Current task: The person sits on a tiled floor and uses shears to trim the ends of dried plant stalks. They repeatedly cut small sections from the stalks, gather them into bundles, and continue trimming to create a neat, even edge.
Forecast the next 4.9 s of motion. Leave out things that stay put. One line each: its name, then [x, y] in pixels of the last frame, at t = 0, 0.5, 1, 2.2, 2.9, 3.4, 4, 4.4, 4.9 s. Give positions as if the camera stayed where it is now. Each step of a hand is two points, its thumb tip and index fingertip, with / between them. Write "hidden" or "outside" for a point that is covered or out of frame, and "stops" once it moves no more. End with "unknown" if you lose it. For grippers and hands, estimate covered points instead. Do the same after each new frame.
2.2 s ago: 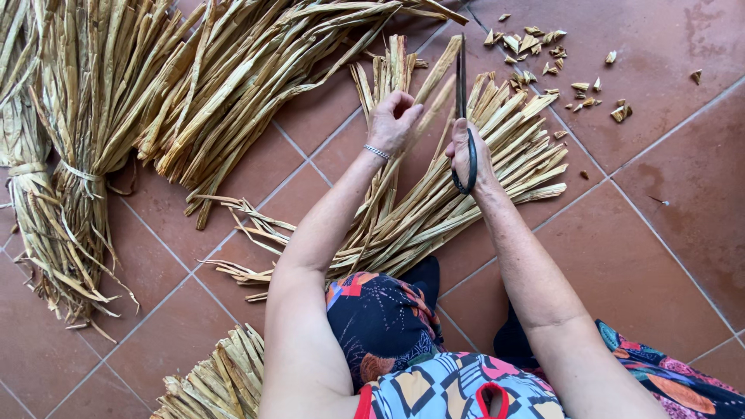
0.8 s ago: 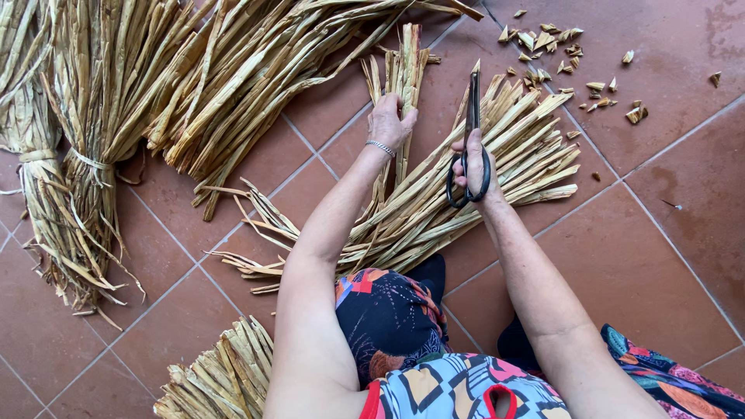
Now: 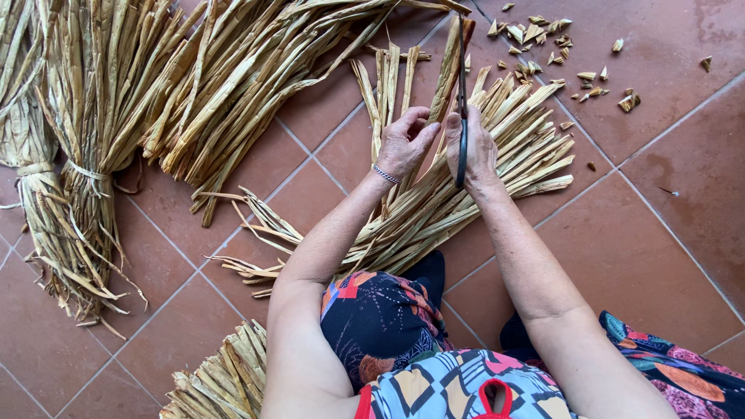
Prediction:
black metal shears: [462, 107] [476, 94] [485, 99] [468, 115] [469, 118] [461, 133] [472, 114] [474, 114] [470, 119]
small bunch of dried stalks: [440, 99] [445, 104] [446, 105] [431, 109] [385, 117] [388, 118] [428, 115] [393, 109] [388, 119]
left hand: [438, 127]/[431, 113] [440, 133]/[435, 117] [441, 132]/[436, 118] [429, 126]/[424, 120] [438, 138]/[431, 129] [388, 113]/[379, 114] [423, 129]/[421, 122] [438, 135]/[438, 130] [379, 111]/[367, 118]
right hand: [451, 117]/[457, 112] [468, 106]/[469, 104] [477, 104]/[475, 114] [459, 122]/[462, 123] [470, 118]/[453, 132] [467, 127]/[447, 145] [467, 121]/[464, 125] [467, 123]/[463, 130] [467, 126]/[454, 132]

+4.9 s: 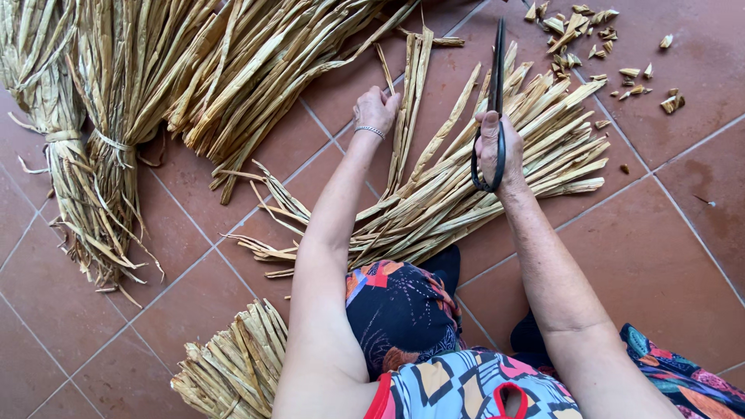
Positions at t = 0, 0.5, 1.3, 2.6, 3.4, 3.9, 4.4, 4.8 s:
black metal shears: [495, 109] [476, 111] [478, 112] [484, 122] [535, 103] [506, 119] [502, 105] [504, 110]
small bunch of dried stalks: [407, 105] [434, 98] [449, 106] [449, 99] [428, 100] [440, 107] [451, 113] [440, 106]
left hand: [398, 97]/[385, 103] [429, 107]/[427, 104] [441, 117]/[439, 117] [444, 110]/[442, 101] [442, 117]/[432, 111] [443, 121]/[440, 122] [448, 131]/[448, 132] [440, 122]/[439, 124]
right hand: [491, 116]/[476, 122] [474, 117]/[467, 123] [471, 121]/[469, 127] [487, 132]/[472, 126] [539, 106]/[510, 111] [506, 119]/[488, 130] [500, 108]/[492, 125] [497, 114]/[487, 126]

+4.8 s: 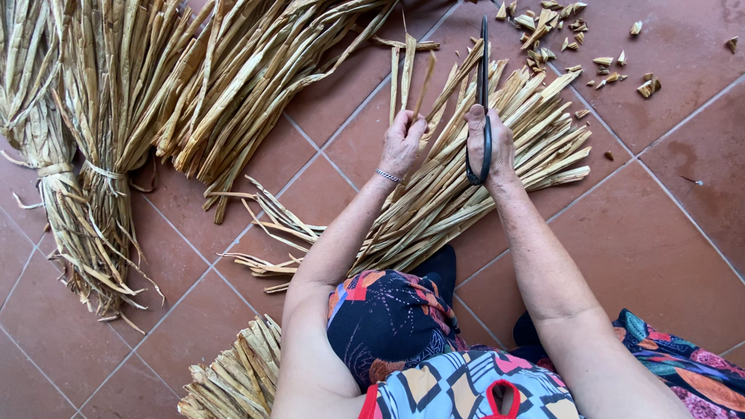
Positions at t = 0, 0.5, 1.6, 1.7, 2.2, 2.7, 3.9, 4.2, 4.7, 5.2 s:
black metal shears: [483, 102] [483, 99] [478, 94] [476, 91] [482, 93] [483, 92] [490, 89] [492, 92] [495, 91] [482, 99]
small bunch of dried stalks: [419, 105] [423, 105] [399, 96] [403, 90] [422, 99] [425, 100] [423, 95] [425, 100] [424, 99] hidden
left hand: [423, 120]/[423, 122] [428, 124]/[429, 123] [408, 108]/[406, 107] [407, 107]/[408, 101] [420, 116]/[427, 112] [426, 120]/[433, 116] [421, 117]/[420, 109] [425, 124]/[424, 114] [424, 124]/[424, 118] [391, 121]/[376, 114]
right hand: [475, 107]/[469, 119] [481, 103]/[469, 113] [479, 108]/[465, 112] [475, 110]/[463, 109] [467, 111]/[464, 101] [470, 111]/[465, 110] [467, 114]/[469, 103] [467, 112]/[470, 100] [470, 108]/[474, 121] [472, 112]/[476, 126]

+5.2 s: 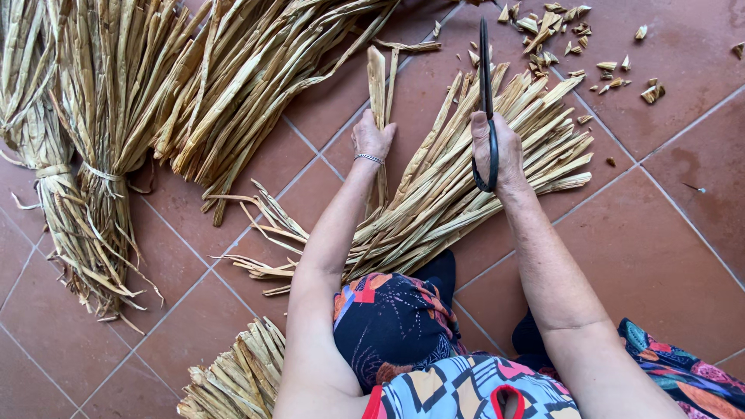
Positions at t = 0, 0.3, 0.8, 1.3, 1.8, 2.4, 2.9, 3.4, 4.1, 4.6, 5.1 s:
black metal shears: [485, 107] [467, 110] [470, 104] [480, 103] [667, 136] [655, 171] stops
bundle of dried stalks: [452, 192] [452, 192] [452, 192] [452, 192] [452, 192] [453, 194] [439, 208] [450, 203] [431, 185] [418, 178] [415, 171]
wide dried stalk: [377, 93] [389, 98] [404, 105] [412, 106] hidden hidden hidden hidden hidden hidden hidden
left hand: [393, 124]/[378, 116] [408, 121]/[406, 115] [420, 133]/[423, 130] [428, 135]/[430, 132] [427, 170]/[385, 129] [412, 171]/[396, 161] [437, 226]/[425, 191] [439, 236]/[430, 180] [420, 230]/[404, 178] [395, 196]/[393, 158] [427, 226]/[420, 210]
right hand: [475, 116]/[479, 130] [462, 123]/[460, 129] [467, 118]/[464, 108] [472, 115]/[468, 123] [623, 147]/[663, 132] [538, 197]/[554, 210] [450, 228]/[444, 219] [433, 213]/[426, 206] [421, 202]/[413, 196] [415, 224]/[388, 181] [416, 206]/[377, 148]

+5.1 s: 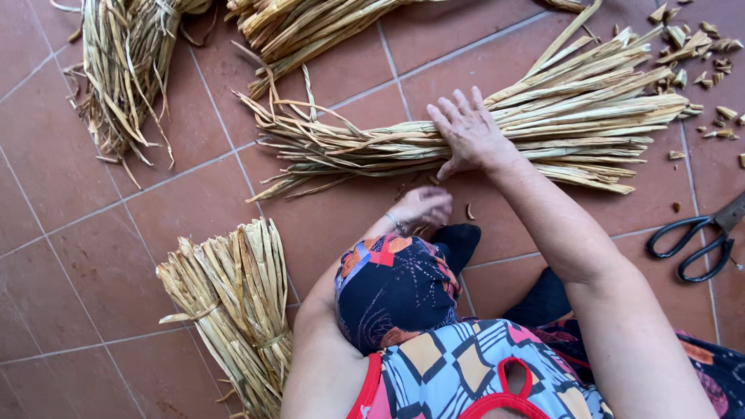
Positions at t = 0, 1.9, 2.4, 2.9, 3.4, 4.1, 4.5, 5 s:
bundle of dried stalks: [477, 140] [514, 54] [475, 88] [525, 96] [515, 102] [496, 128] [495, 128] [504, 120]
left hand: [447, 200]/[445, 183] outside [416, 186]/[414, 161] [476, 131]/[463, 60] [452, 129]/[455, 104] [424, 179]/[429, 148] [461, 20]/[457, 22] outside
right hand: [446, 177]/[434, 104] [461, 34]/outside [374, 105]/[370, 91] [496, 99]/[498, 96] [495, 111]/[481, 83] [576, 122]/[544, 89] [554, 121]/[524, 100] [551, 125]/[521, 107]

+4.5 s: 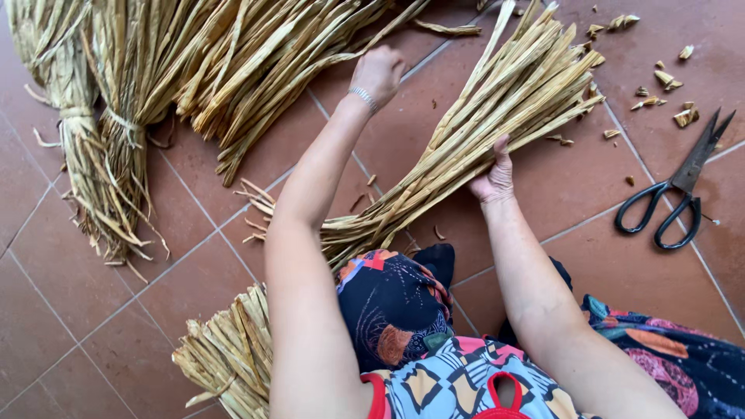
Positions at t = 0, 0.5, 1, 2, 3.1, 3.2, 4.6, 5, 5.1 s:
bundle of dried stalks: [454, 157] [461, 149] [455, 156] [449, 153] [437, 147] [437, 147] [450, 145] stops
long thin dried strip: hidden [408, 16] [368, 121] [375, 139] [410, 116] [409, 112] [444, 134] [450, 137] [457, 141]
left hand: [402, 65]/[399, 67] outside [423, 33]/[417, 21] [419, 156]/[422, 151] [410, 110]/[398, 104] [414, 110]/[404, 103] [440, 138]/[438, 131] [450, 148]/[450, 140] [450, 149]/[447, 146]
right hand: [506, 141]/[477, 124] [504, 146]/[476, 130] [506, 140]/[478, 124] [501, 136]/[473, 118] [491, 158]/[482, 152] [481, 155]/[472, 146] [448, 140]/[454, 139] [457, 137]/[459, 141] [465, 138]/[464, 136]

